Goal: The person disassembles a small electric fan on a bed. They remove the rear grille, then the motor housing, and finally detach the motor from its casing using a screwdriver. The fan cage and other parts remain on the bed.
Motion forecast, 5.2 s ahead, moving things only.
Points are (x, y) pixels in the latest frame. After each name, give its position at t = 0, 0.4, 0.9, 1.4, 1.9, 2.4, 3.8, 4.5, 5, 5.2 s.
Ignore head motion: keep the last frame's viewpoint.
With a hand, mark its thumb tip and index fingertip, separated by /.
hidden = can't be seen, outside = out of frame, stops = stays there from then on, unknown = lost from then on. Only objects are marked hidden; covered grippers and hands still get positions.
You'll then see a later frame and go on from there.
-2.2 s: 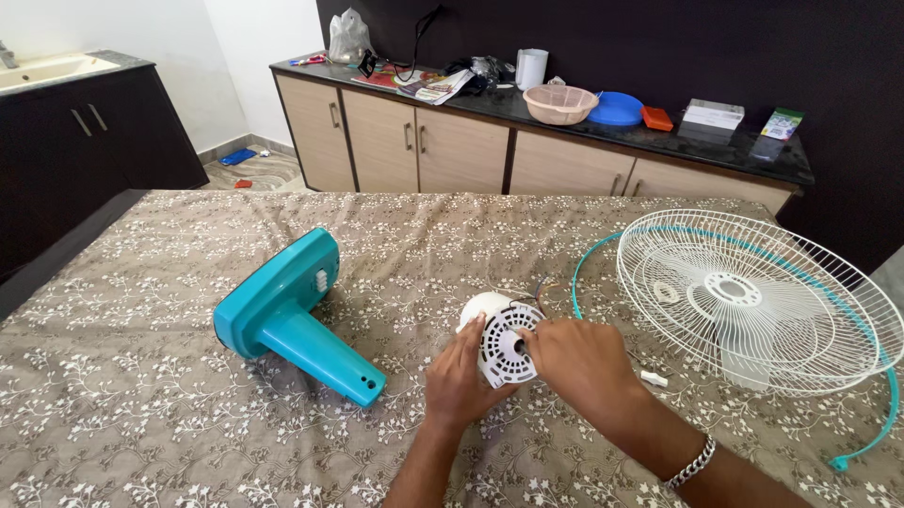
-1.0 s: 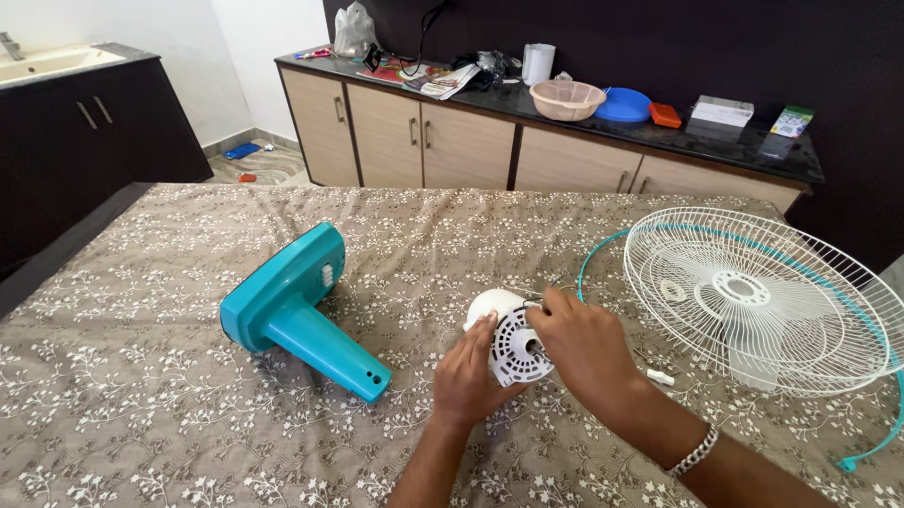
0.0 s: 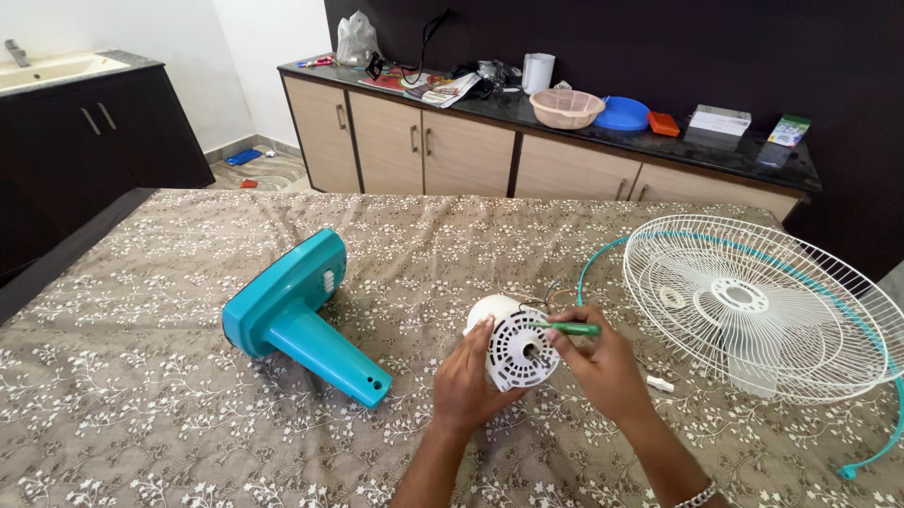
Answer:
green-handled screwdriver: (568, 327) (569, 328) (565, 336) (563, 336) (563, 336) (545, 328) (546, 340) (531, 329) (528, 327) (516, 327)
right hand: (555, 339)/(557, 337) (549, 335)/(542, 333) (541, 332)/(552, 335) (539, 334)/(552, 337) (539, 336)/(551, 337) (537, 334)/(534, 308) (537, 350)/(545, 323) (521, 340)/(522, 310) (519, 336)/(522, 309) (517, 341)/(514, 313)

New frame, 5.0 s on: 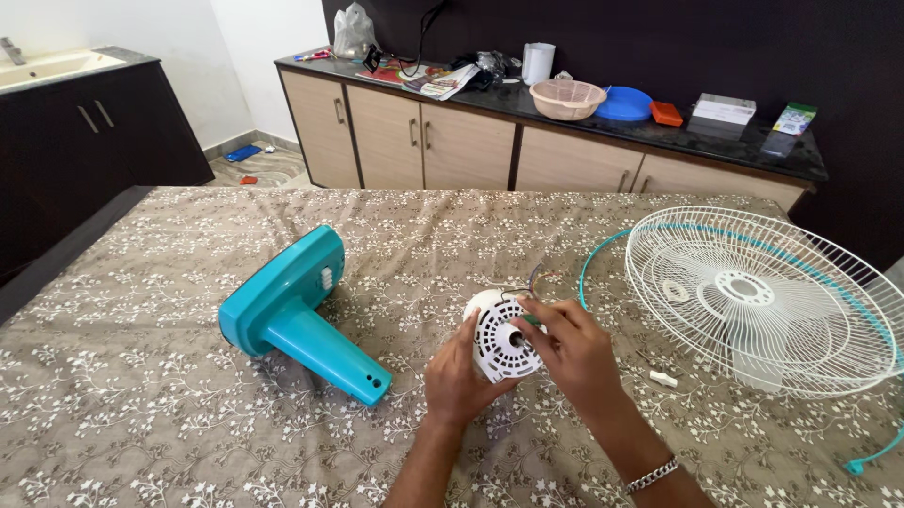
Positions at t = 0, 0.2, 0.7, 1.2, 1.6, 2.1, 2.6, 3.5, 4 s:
right hand: (519, 330)/(522, 302) (517, 335)/(513, 307) (514, 341)/(507, 315) (514, 337)/(499, 310) (507, 338)/(508, 304) (513, 336)/(506, 316) (513, 343)/(503, 323) (513, 342)/(504, 328) (506, 346)/(500, 320)

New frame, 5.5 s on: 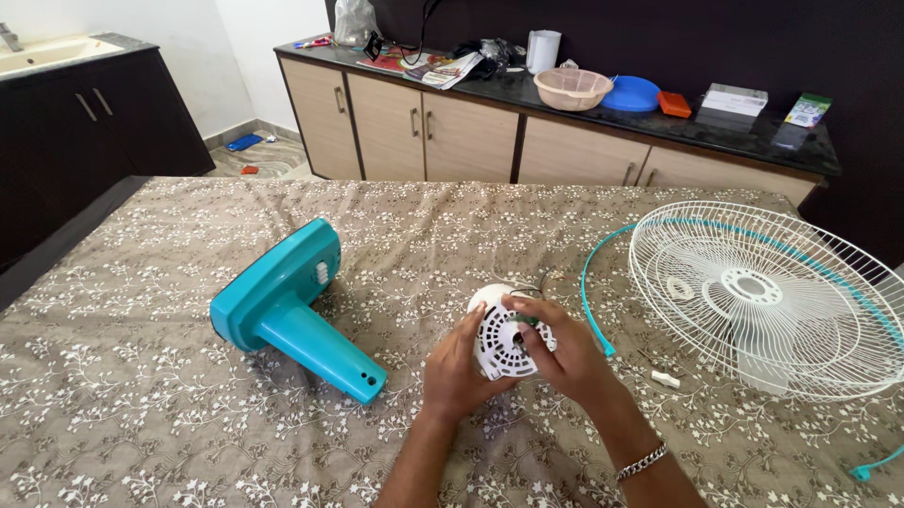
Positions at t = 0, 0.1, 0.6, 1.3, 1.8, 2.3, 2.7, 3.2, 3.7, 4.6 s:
green-handled screwdriver: (527, 320) (532, 315) (582, 309) (553, 318) (551, 286) (523, 281) (542, 301) (546, 332) (555, 312) (536, 290)
round white vented motor cover: (513, 340) (514, 342) (514, 343) (513, 356) (519, 357) (521, 359) (523, 371) (513, 373) (527, 365) (516, 358)
white cylindrical motor housing: (490, 299) (491, 300) (492, 303) (499, 305) (497, 305) (496, 304) (508, 308) (523, 312) (522, 311) (507, 307)
left hand: (519, 378)/(480, 306) (522, 378)/(481, 308) (510, 377)/(492, 317) (496, 383)/(510, 330) (510, 352)/(508, 327) (517, 354)/(513, 331) (522, 365)/(514, 326) (519, 382)/(516, 334) (525, 365)/(519, 344) (513, 356)/(499, 352)
right hand: (525, 333)/(521, 307) (528, 326)/(517, 302) (561, 306)/(564, 310) (557, 301)/(545, 297) (556, 262)/(550, 255) (514, 275)/(507, 276) (540, 294)/(527, 288) (545, 339)/(535, 341) (562, 285)/(547, 302) (535, 277)/(526, 297)

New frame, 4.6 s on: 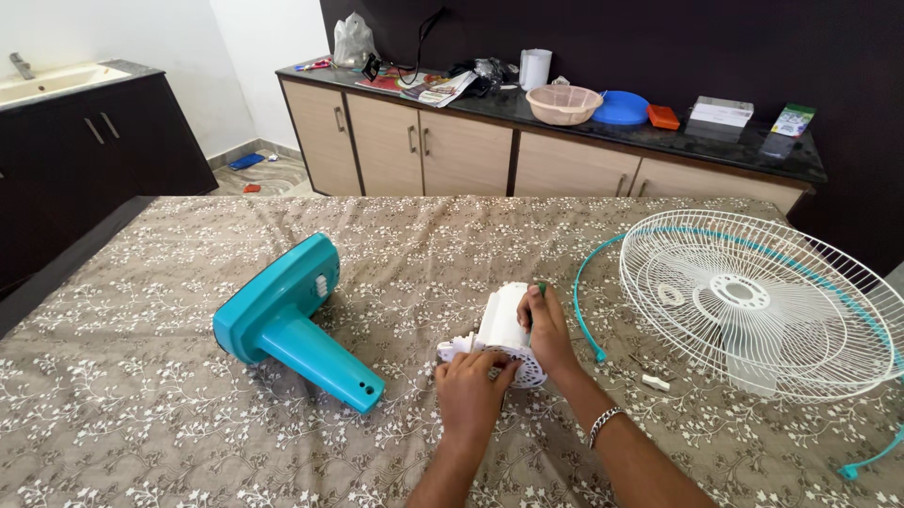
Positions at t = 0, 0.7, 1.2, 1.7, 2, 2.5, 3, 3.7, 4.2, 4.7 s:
green-handled screwdriver: (537, 301) (572, 301) (565, 377) (638, 373) (634, 370) (554, 330) (534, 323) (549, 400) (556, 384) (564, 381)
round white vented motor cover: (518, 368) (523, 369) (524, 358) (533, 371) (536, 372) (535, 371) (537, 372) (516, 399) (514, 390) (517, 392)
white cylindrical motor housing: (508, 317) (519, 321) (525, 320) (529, 318) (529, 317) (521, 313) (512, 310) (513, 323) stops
metal fan motor with shaft and wires: hidden hidden hidden hidden hidden hidden (536, 358) (518, 365) (515, 365) (525, 362)
left hand: (516, 366)/(502, 363) (520, 371)/(510, 368) (539, 391)/(533, 378) (534, 380)/(531, 336) (530, 371)/(523, 337) (529, 374)/(512, 341) (528, 379)/(512, 349) (518, 388)/(522, 384) (490, 371)/(519, 379) (508, 381)/(539, 370)
right hand: (536, 288)/(527, 308) (577, 271)/(565, 298) (548, 384)/(540, 380) (625, 379)/(625, 381) (622, 375)/(624, 374) (545, 334)/(531, 313) (523, 324)/(513, 307) (529, 430)/(533, 401) (536, 398)/(536, 383) (542, 396)/(543, 380)

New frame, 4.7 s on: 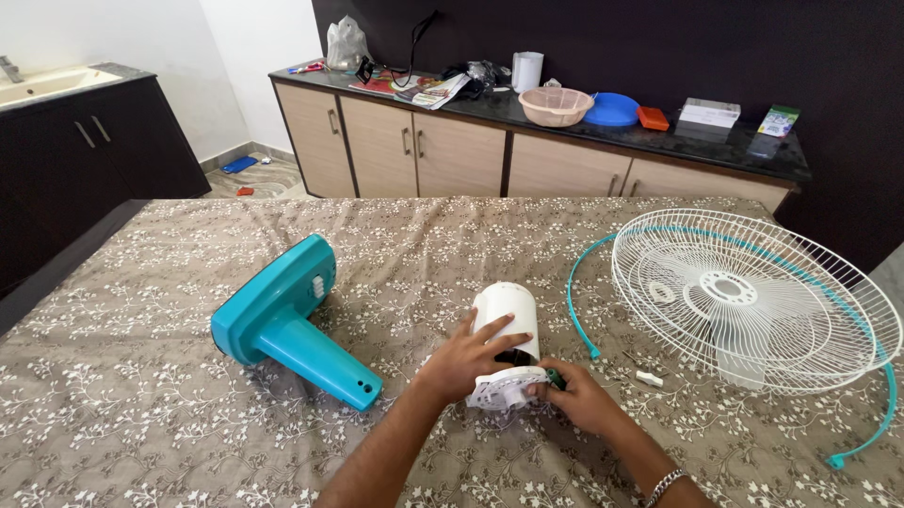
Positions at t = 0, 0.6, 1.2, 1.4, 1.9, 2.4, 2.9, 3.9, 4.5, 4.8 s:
green-handled screwdriver: (554, 377) (592, 353) (595, 354) (627, 345) (642, 349) (577, 374) (556, 398) (744, 326) (609, 339) (575, 371)
round white vented motor cover: (507, 388) (544, 358) (550, 365) (581, 358) (588, 327) (539, 352) (523, 360) (727, 319) (736, 332) (736, 332)
white cylindrical motor housing: (506, 319) (485, 292) (481, 290) stops
metal fan motor with shaft and wires: (514, 358) (472, 322) (470, 322) (472, 320) (463, 320) stops
left hand: (498, 378)/(528, 366) (451, 328)/(461, 323) (441, 331)/(459, 320) (466, 340)/(480, 326) (540, 380)/(518, 364) (498, 379)/(475, 379) (510, 368)/(490, 331) (484, 344)/(447, 324) (421, 323)/(410, 318) (411, 328)/(394, 324)
right hand: (532, 391)/(533, 376) (571, 356)/(570, 339) (572, 355)/(569, 340) (605, 341)/(591, 332) (619, 341)/(620, 329) (550, 384)/(556, 376) (549, 400)/(547, 393) (706, 344)/(732, 331) (600, 344)/(599, 320) (567, 378)/(562, 369)

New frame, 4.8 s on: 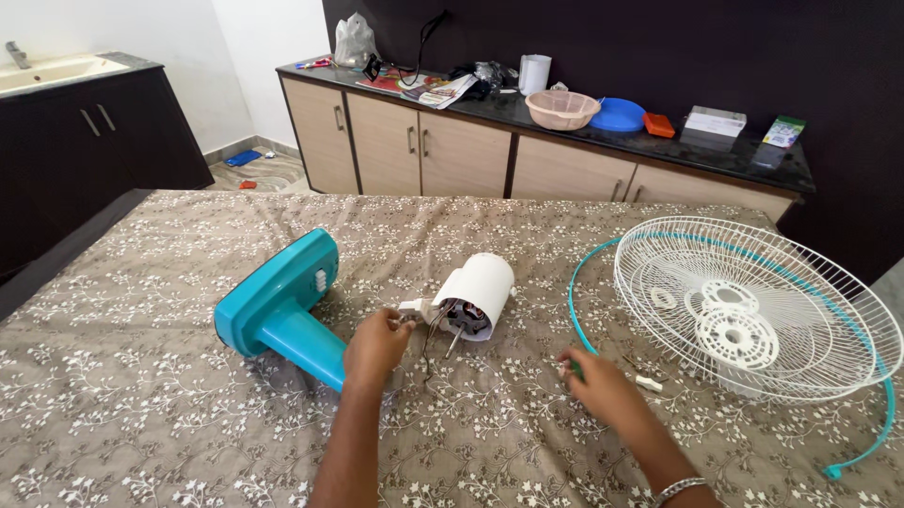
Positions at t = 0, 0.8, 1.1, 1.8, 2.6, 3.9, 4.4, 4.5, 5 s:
white cylindrical motor housing: (477, 289) (488, 288) (490, 287) (522, 330) (499, 354) (487, 378) (490, 372) (492, 369) (551, 342)
metal fan motor with shaft and wires: (463, 317) (485, 320) (486, 317) (493, 371) (466, 395) (433, 386) (434, 385) (436, 384) (457, 371)
left hand: (413, 323)/(396, 317) (510, 343)/(464, 279) (503, 341)/(471, 283) (514, 398)/(500, 330) (429, 336)/(444, 336) (418, 344)/(449, 338) (419, 332)/(435, 329) (427, 335)/(438, 327) (411, 336)/(405, 319)
right hand: (567, 377)/(562, 368) (544, 381)/(559, 367) (527, 368)/(545, 358) (534, 328)/(555, 312) (520, 353)/(542, 319) (520, 432)/(516, 328) (513, 409)/(526, 326) (517, 400)/(534, 321) (572, 363)/(592, 302)

